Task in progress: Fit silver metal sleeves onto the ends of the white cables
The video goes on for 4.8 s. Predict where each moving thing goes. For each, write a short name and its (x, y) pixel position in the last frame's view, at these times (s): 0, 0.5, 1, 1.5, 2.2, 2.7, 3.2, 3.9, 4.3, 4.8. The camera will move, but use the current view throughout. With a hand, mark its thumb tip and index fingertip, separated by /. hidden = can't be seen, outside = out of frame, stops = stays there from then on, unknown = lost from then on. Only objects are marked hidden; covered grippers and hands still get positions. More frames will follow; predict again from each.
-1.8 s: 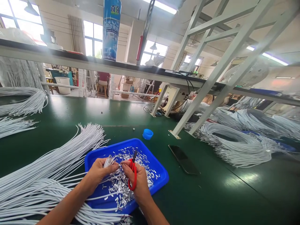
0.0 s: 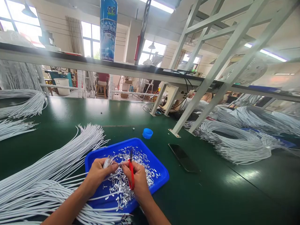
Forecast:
red-handled scissors: (131, 171) (128, 171) (127, 172) (126, 173) (130, 172) (127, 173) (123, 180) (122, 183) (130, 171) (141, 167)
bunch of white cables: (86, 178) (82, 179) (81, 181) (80, 183) (83, 180) (84, 180) (76, 186) (77, 187) (80, 185) (83, 182)
left hand: (152, 166)/(148, 170) (147, 160)/(148, 166) (148, 161)/(148, 166) (147, 163)/(148, 169) (151, 174)/(152, 169) (150, 170)/(149, 172) (145, 161)/(144, 163) (146, 165)/(147, 169) (148, 168)/(147, 172) (150, 171)/(149, 171)
right hand: (154, 167)/(153, 172) (160, 167)/(160, 165) (164, 165)/(164, 172) (159, 167)/(159, 168) (157, 167)/(157, 166) (151, 170)/(152, 176) (152, 172)/(155, 180) (152, 175)/(159, 185) (154, 166)/(152, 166) (166, 157)/(167, 167)

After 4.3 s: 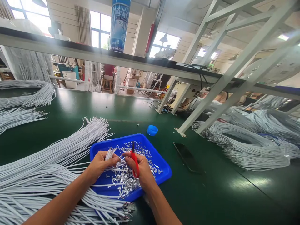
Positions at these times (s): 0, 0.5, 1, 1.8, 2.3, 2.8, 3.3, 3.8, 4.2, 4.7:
red-handled scissors: (135, 161) (145, 158) (138, 160) (130, 167) (129, 170) (127, 170) (126, 166) (147, 154) (137, 157) (134, 162)
bunch of white cables: (90, 168) (92, 166) (94, 163) (89, 164) (88, 167) (88, 169) (92, 168) (94, 166) (100, 161) (93, 160)
left hand: (152, 160)/(151, 164) (154, 162)/(153, 163) (155, 164)/(153, 160) (150, 157)/(148, 158) (151, 157)/(149, 157) (151, 156)/(150, 161) (155, 163)/(149, 168) (155, 162)/(154, 169) (158, 166)/(156, 171) (151, 155)/(151, 154)
right hand: (158, 159)/(156, 158) (170, 151)/(170, 160) (162, 158)/(159, 157) (154, 168)/(156, 172) (155, 169)/(161, 178) (152, 169)/(160, 177) (156, 162)/(158, 169) (173, 152)/(172, 160) (159, 160)/(159, 161) (157, 164)/(164, 172)

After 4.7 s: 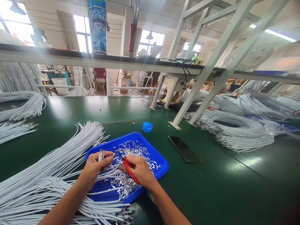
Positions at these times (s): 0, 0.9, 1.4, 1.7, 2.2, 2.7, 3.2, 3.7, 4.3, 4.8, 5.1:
red-handled scissors: (129, 168) (126, 170) (122, 171) (141, 160) (122, 181) (126, 182) (125, 182) (128, 174) (132, 172) (123, 179) (122, 181)
bunch of white cables: (84, 173) (83, 177) (86, 177) (86, 178) (73, 192) (74, 193) (76, 192) (78, 190) (76, 190) (74, 191) (73, 193)
left hand: (146, 158)/(146, 157) (146, 158)/(147, 162) (151, 166)/(147, 172) (150, 168)/(151, 166) (145, 166)/(143, 162) (143, 163)/(144, 163) (144, 163)/(145, 169) (148, 169)/(146, 175) (143, 171)/(147, 167) (141, 162)/(141, 163) (142, 163)/(142, 164)
right hand: (152, 166)/(161, 172) (152, 170)/(162, 174) (154, 162)/(159, 169) (166, 149)/(168, 159) (147, 172)/(150, 173) (151, 174)/(162, 179) (150, 174)/(164, 178) (150, 167)/(150, 170) (154, 165)/(155, 165) (148, 170)/(150, 170) (150, 172)/(162, 178)

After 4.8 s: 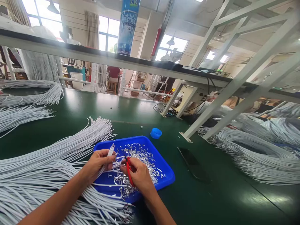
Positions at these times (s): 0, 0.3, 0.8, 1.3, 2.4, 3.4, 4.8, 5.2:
red-handled scissors: (129, 170) (128, 172) (127, 173) (131, 166) (126, 166) (126, 174) (133, 166) (151, 161)
bunch of white cables: (90, 169) (89, 171) (89, 171) (89, 172) (80, 179) (84, 175) (88, 172) (86, 178)
left hand: (149, 158)/(148, 158) (150, 159)/(150, 160) (152, 160)/(150, 166) (154, 165)/(151, 170) (148, 168)/(148, 164) (150, 158)/(149, 158) (155, 169)/(154, 170) (153, 167)/(152, 169)
right hand: (154, 167)/(155, 168) (155, 169)/(166, 178) (154, 170)/(163, 181) (155, 163)/(153, 164) (149, 159)/(148, 162) (152, 169)/(162, 178) (158, 160)/(159, 168) (180, 149)/(179, 160)

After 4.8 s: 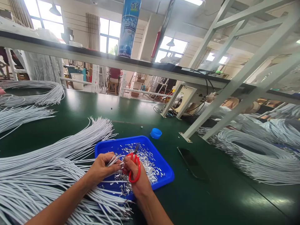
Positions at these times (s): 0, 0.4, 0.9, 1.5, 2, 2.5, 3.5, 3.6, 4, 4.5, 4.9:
red-handled scissors: (134, 164) (152, 159) (128, 168) (127, 171) (126, 171) (134, 162) (131, 170) (130, 170) (128, 172) (130, 169) (131, 166)
left hand: (156, 168)/(154, 169) (154, 165)/(153, 168) (149, 160)/(147, 162) (148, 154)/(146, 159) (150, 157)/(148, 160) (153, 162)/(150, 167) (151, 157)/(150, 158) (150, 157)/(150, 158) (151, 159)/(150, 161) (151, 156)/(150, 162) (156, 165)/(148, 173)
right hand: (159, 159)/(160, 167) (180, 149)/(179, 159) (152, 165)/(153, 169) (152, 167)/(161, 177) (152, 169)/(163, 177) (157, 161)/(155, 163) (154, 167)/(159, 172) (154, 168)/(162, 175) (154, 169)/(167, 177) (154, 170)/(160, 171) (155, 165)/(157, 171)

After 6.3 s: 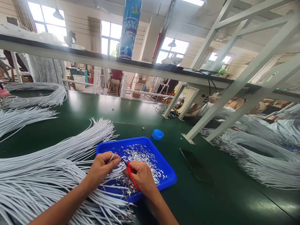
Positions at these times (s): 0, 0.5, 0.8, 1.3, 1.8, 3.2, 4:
red-handled scissors: (130, 173) (136, 166) (140, 165) (133, 169) (131, 172) (157, 147) (154, 141)
bunch of white cables: (92, 174) (95, 175) (95, 175) (94, 173) (92, 177) (96, 163) hidden
left hand: (155, 161)/(153, 167) (157, 166)/(153, 174) (157, 167)/(153, 173) (152, 160)/(148, 157) (154, 161)/(153, 161) (143, 173)/(145, 150) unknown
right hand: (158, 171)/(169, 178) (160, 164)/(158, 166) (167, 158)/(167, 167) (159, 165)/(164, 172) (157, 170)/(171, 178) (186, 150)/(186, 160) (183, 155)/(183, 160)

